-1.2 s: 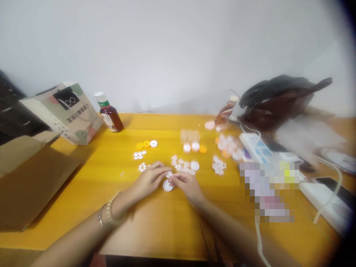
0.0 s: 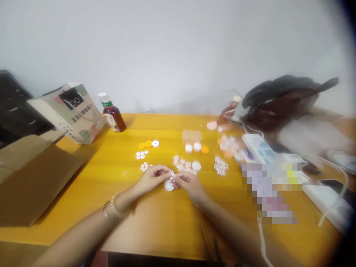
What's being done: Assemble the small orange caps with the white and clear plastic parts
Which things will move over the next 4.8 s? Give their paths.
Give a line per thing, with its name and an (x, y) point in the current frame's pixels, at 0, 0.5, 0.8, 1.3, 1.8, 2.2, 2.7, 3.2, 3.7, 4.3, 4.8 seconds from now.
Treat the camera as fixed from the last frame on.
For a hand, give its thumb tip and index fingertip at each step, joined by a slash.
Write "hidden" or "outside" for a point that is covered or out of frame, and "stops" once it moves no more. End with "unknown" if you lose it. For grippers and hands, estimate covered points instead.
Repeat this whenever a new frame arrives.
white plastic insert: (172, 177) (171, 176) (172, 175) (173, 174) (176, 171) (176, 172) (177, 170) (176, 171) (173, 174) stops
small clear plastic piece: hidden hidden hidden hidden hidden hidden (164, 167) (169, 167) (171, 172) stops
left hand: (172, 175)/(173, 174) (172, 174)/(172, 174) (171, 173)/(173, 172) (171, 173)/(174, 170) (171, 165)/(177, 163) (176, 164)/(178, 166) (167, 168)/(163, 169) (169, 170)/(171, 164) (170, 173)/(174, 169) stops
right hand: (173, 177)/(172, 180) (173, 177)/(173, 181) (176, 177)/(174, 176) (175, 178)/(175, 172) (178, 175)/(179, 171) (178, 177)/(178, 173) (179, 175)/(179, 170) (178, 175)/(178, 171) (176, 178)/(174, 173) stops

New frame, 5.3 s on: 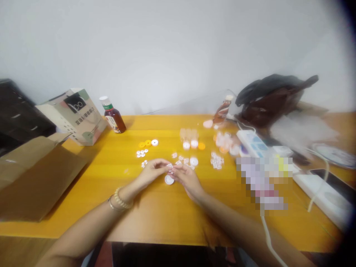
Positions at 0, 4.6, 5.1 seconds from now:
white plastic insert: (170, 168) (171, 181) (168, 181)
left hand: (171, 168)/(171, 166) (168, 183)/(171, 180) (168, 182)/(171, 179)

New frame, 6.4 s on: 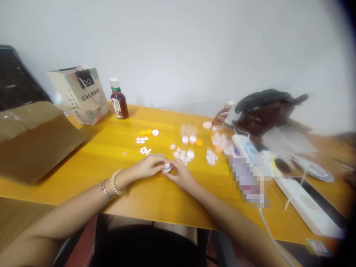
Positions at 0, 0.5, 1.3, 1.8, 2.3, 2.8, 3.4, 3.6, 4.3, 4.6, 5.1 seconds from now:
orange cap with white liner: (167, 168) (173, 164) (173, 163) (170, 166) stops
white plastic insert: (167, 166) (173, 160) (173, 159) (171, 162) (170, 163) (170, 164) (170, 164) hidden hidden hidden hidden
clear plastic cover: (184, 131) (184, 131) (174, 142) (170, 156) (170, 159) stops
left hand: (167, 166)/(171, 166) (179, 134)/(179, 130) (171, 139)/(172, 133) (167, 155)/(168, 149) (169, 161)/(169, 157) (169, 161)/(168, 159) (167, 159)/(172, 156) (170, 162)/(172, 155) (167, 157)/(171, 154) stops
right hand: (165, 171)/(166, 166) (171, 167)/(172, 160) (171, 166)/(170, 162) (170, 168)/(167, 165) (169, 169)/(167, 166) (168, 170)/(167, 170) (171, 168)/(169, 172) (167, 168)/(167, 169) stops

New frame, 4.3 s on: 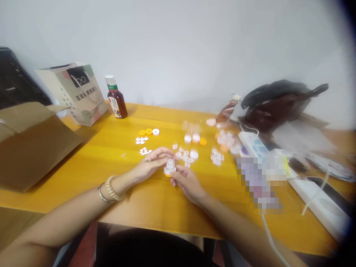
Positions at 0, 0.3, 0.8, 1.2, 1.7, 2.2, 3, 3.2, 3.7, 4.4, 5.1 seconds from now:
orange cap with white liner: (170, 171) (169, 171) (170, 170) (170, 171) (170, 173) (172, 170) (175, 172) (177, 176) (174, 167) (174, 167) (176, 169)
left hand: (167, 160)/(172, 156) (168, 160)/(171, 154) (168, 159)/(171, 153) (171, 164)/(171, 153) (173, 164)/(174, 166) (174, 164)/(176, 163) (172, 170)/(177, 171) (174, 174)/(179, 172) (172, 165)/(173, 158) (173, 166)/(175, 163) (173, 167)/(176, 163)
right hand: (170, 172)/(169, 175) (170, 172)/(169, 174) (169, 172)/(168, 173) (168, 173)/(169, 174) (170, 172)/(170, 176) (169, 173)/(168, 171) (180, 169)/(169, 178) (183, 170)/(171, 182) (177, 168)/(171, 167) (180, 166)/(171, 168) (183, 159)/(167, 176)

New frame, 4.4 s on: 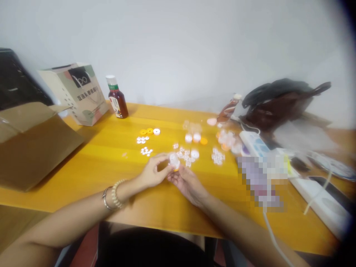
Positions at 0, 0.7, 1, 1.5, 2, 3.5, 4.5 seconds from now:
orange cap with white liner: (175, 166) (178, 168) (178, 168) (178, 166) (216, 130) hidden hidden
clear plastic cover: (174, 159) (175, 161) (175, 161) (177, 164) (215, 128) hidden hidden
small white disc: hidden hidden hidden hidden hidden (154, 162) (164, 166)
left hand: (175, 165)/(177, 163) (175, 166)/(177, 162) (176, 166)/(178, 165) (175, 172)/(174, 164) (166, 162)/(169, 152) (155, 168)/(161, 158) (164, 167)/(165, 168)
right hand: (181, 165)/(173, 167) (184, 159)/(168, 176) (186, 160)/(172, 172) (172, 169)/(174, 164) (211, 130)/(213, 126) (177, 180)/(171, 175) (176, 179)/(170, 172)

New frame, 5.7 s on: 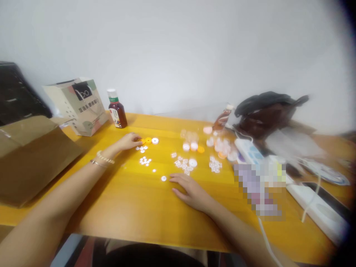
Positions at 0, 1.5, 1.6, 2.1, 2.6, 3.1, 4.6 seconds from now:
orange cap: (143, 141) (164, 177) (163, 177) (164, 178) (164, 178) stops
left hand: (144, 143)/(141, 142) (164, 183)/(167, 176) (164, 182)/(167, 175) (162, 183)/(165, 168) (123, 167)/(124, 168) (123, 167)/(123, 169) (163, 181)/(167, 179)
right hand: (176, 189)/(170, 182) (175, 189)/(169, 181) (175, 188)/(169, 180) (164, 186)/(162, 173) (166, 184)/(163, 175) (166, 183)/(164, 177) (169, 178)/(167, 181)

